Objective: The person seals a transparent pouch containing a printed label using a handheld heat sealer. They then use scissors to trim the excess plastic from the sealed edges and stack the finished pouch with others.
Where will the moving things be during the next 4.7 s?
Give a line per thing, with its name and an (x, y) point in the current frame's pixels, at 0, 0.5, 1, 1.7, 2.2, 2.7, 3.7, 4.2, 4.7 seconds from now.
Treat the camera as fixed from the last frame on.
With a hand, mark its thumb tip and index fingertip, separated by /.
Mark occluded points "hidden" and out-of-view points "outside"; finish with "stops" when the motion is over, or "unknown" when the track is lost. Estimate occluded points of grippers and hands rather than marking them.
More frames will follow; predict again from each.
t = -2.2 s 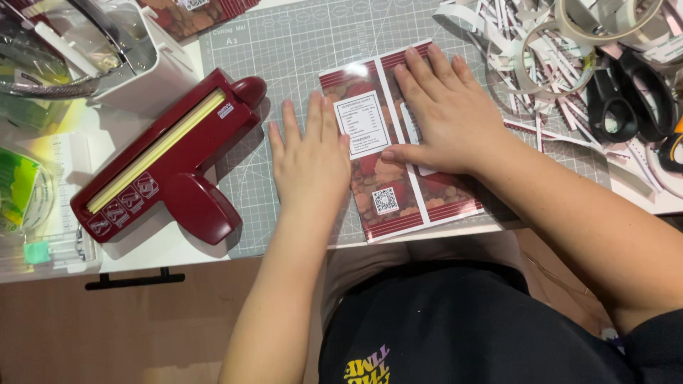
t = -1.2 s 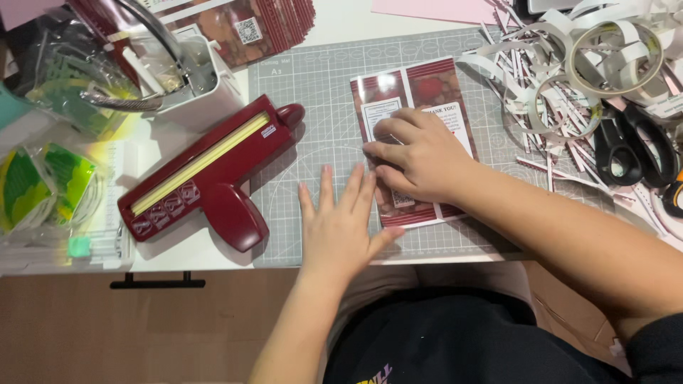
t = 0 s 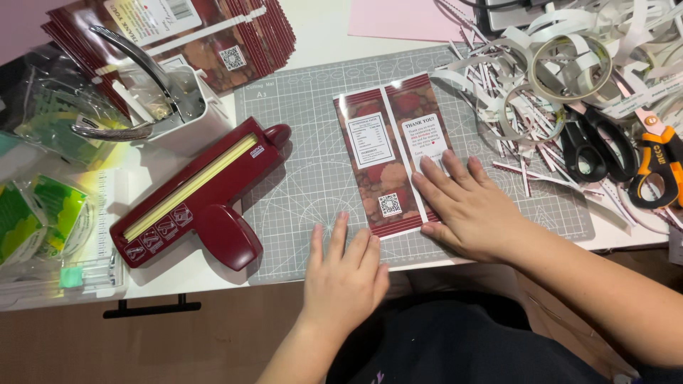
red floral printed pouch: (401, 154) (401, 154) (401, 154) (401, 154) (401, 154) (396, 160) (353, 66) (359, 75) (359, 85)
dark red handheld sealer (crimper): (196, 196) (196, 196) (196, 196) (203, 197) (262, 191) (273, 188) (365, 171) stops
left hand: (389, 260)/(379, 238) (383, 129)/(341, 95) (405, 214)/(362, 171) (250, 219)/(178, 212) (305, 225)/(267, 203) (313, 222)/(280, 198) (289, 110)/(239, 69) (315, 101)/(321, 83) (312, 117)/(311, 93)
right hand: (421, 231)/(415, 175) (405, 195)/(408, 148) (375, 99)/(407, 54) (275, 130)/(281, 129) (386, 113)/(404, 109) (415, 145)/(425, 126) (397, 57)/(393, 35) (404, 66)/(399, 45) (398, 89)/(388, 66)

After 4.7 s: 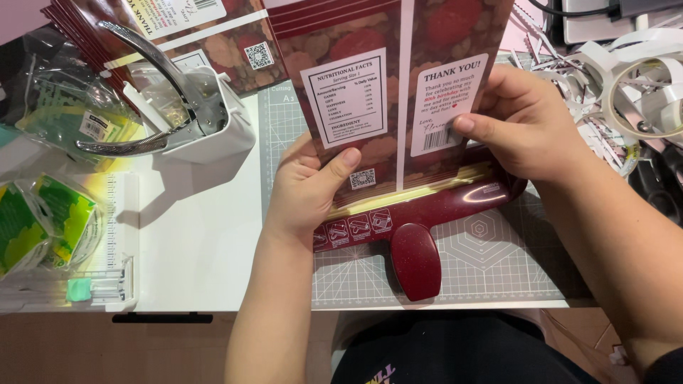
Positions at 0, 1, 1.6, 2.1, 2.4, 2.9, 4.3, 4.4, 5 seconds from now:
red floral printed pouch: (403, 98) (407, 104) (369, 102) (377, 120) (371, 111) (382, 123) (396, 116) (381, 113) (390, 173)
dark red handheld sealer (crimper): (406, 207) (408, 207) (405, 208) (408, 207) (405, 201) (407, 203) (406, 221) stops
left hand: (356, 151)/(356, 120) (374, 171)/(384, 151) (358, 258)/(327, 187) (363, 255)/(333, 182) (369, 247)/(326, 190) (368, 249)/(331, 186) (356, 175)/(356, 157) (350, 172)/(363, 154) (349, 146)/(293, 82)
right hand: (462, 124)/(451, 93) (509, 147)/(495, 153) (541, 212)/(524, 156) (548, 206)/(525, 155) (550, 148)/(521, 162) (546, 185)/(526, 155) (528, 218)/(521, 180) (553, 210)/(554, 170) (512, 176)/(492, 164)

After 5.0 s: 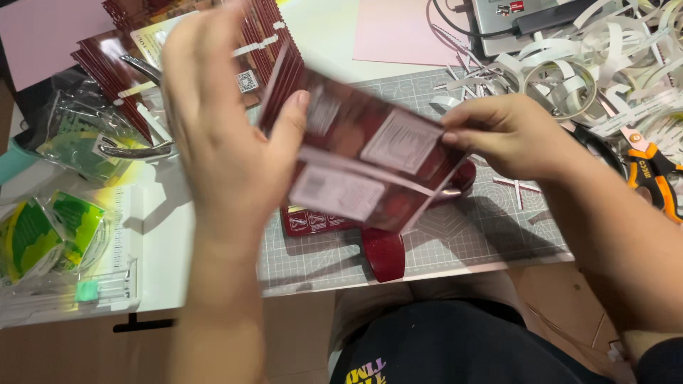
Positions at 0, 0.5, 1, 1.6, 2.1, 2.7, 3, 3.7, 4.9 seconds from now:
red floral printed pouch: (357, 158) (366, 93) (383, 102) (371, 103) (379, 114) (375, 116) (375, 112) (338, 105) (380, 113)
left hand: (314, 115)/(270, 64) (329, 185)/(328, 173) (335, 190)/(328, 185) (328, 194)/(325, 176) (353, 163)/(355, 141) (349, 163)/(355, 148) (347, 162)/(353, 148) (329, 157)/(328, 142) (348, 160)/(355, 147)
right hand: (448, 146)/(434, 140) (443, 165)/(436, 113) (416, 134)/(417, 91) (408, 143)/(407, 109) (413, 151)/(409, 122) (469, 166)/(455, 166) (467, 167)/(452, 169) (474, 170)/(458, 171) (469, 171)/(457, 165)

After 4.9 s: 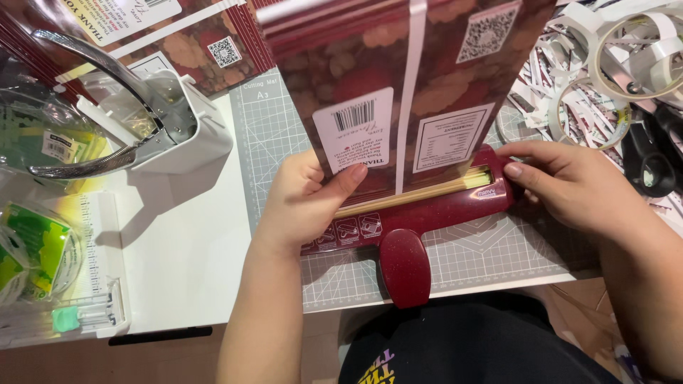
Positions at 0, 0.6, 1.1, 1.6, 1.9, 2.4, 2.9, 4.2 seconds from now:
red floral printed pouch: (407, 101) (400, 98) (391, 87) (390, 91) (391, 94) (391, 92) (390, 92) (386, 123)
left hand: (363, 168)/(371, 146) (359, 187)/(358, 150) (352, 189)/(329, 177) (350, 196)/(323, 185) (348, 205)/(315, 206) (352, 192)/(345, 156) (347, 174)/(344, 167) (346, 263)/(327, 183)
right hand: (513, 168)/(496, 157) (456, 178)/(465, 159) (450, 171)/(437, 150) (446, 177)/(436, 148) (447, 180)/(439, 151) (451, 178)/(447, 160) (518, 162)/(520, 186) (541, 221)/(517, 186)

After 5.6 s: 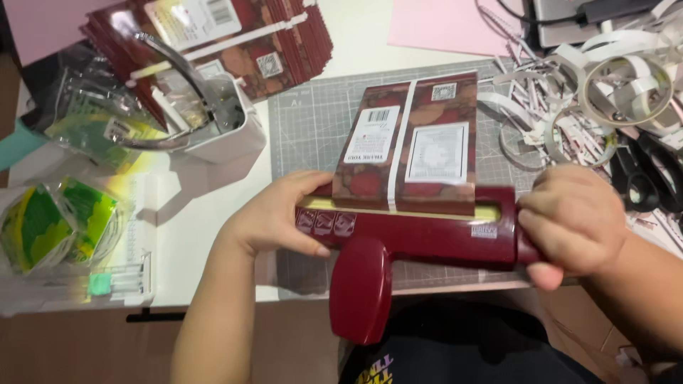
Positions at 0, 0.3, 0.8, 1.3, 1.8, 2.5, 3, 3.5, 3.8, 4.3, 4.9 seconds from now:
red floral printed pouch: (403, 144) (401, 142) (404, 150) (406, 129) (416, 78) (436, 116) (437, 120) (436, 119) (436, 119) (439, 122) (462, 124)
dark red handheld sealer (crimper): (400, 227) (404, 219) (396, 234) (419, 209) (434, 224) stops
black pinking scissors: (638, 162) (638, 162) (638, 162) (638, 162) (632, 161) (619, 159) (504, 240) (505, 238) (531, 239) (547, 244) (528, 236)
left hand: (333, 254)/(343, 185) (352, 255)/(346, 184) (329, 252)/(344, 195) (352, 240)/(349, 162) (386, 109)/(386, 87) (458, 178)/(471, 148) (472, 176)/(496, 155) (473, 179)/(477, 141) (475, 177)/(504, 150) (483, 184)/(507, 177) (493, 183)/(454, 129)
right hand: (550, 267)/(529, 208) (544, 215)/(523, 193) (533, 288)/(525, 222) (551, 222)/(557, 198) (643, 182)/(660, 180) (605, 238)/(557, 202) (496, 272)/(467, 262) (503, 264)/(475, 266) (532, 281)/(495, 270) (583, 340)/(520, 287) (520, 308)/(518, 287)

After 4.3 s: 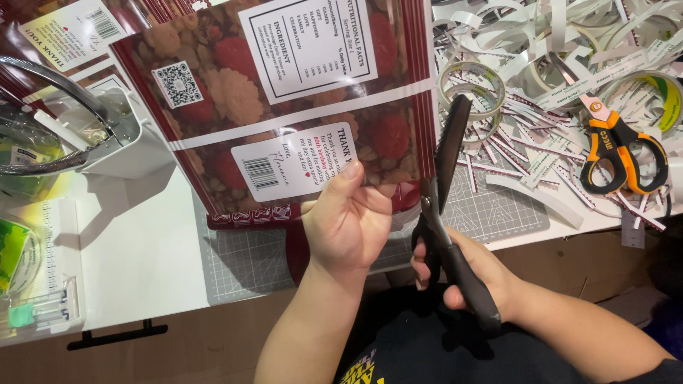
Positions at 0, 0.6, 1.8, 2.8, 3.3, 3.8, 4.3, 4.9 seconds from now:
red floral printed pouch: (301, 111) (333, 110) (322, 165) (328, 172) (337, 170) (339, 164) (350, 188) (349, 192)
black pinking scissors: (435, 215) (438, 210) (479, 223) (478, 215) (479, 213) (484, 217) (510, 211) (505, 209)
left hand: (358, 166)/(369, 156) (365, 163)/(332, 116) (413, 198)/(399, 163) (426, 202)/(414, 170) (432, 204)/(419, 172) (427, 195)/(404, 151) (436, 216)/(433, 176) (437, 215)/(443, 189)
right hand: (455, 302)/(420, 260) (432, 280)/(433, 261) (512, 306)/(426, 236) (472, 285)/(442, 256) (460, 280)/(450, 264) (463, 280)/(444, 243) (515, 281)/(451, 242) (498, 279)/(449, 248)

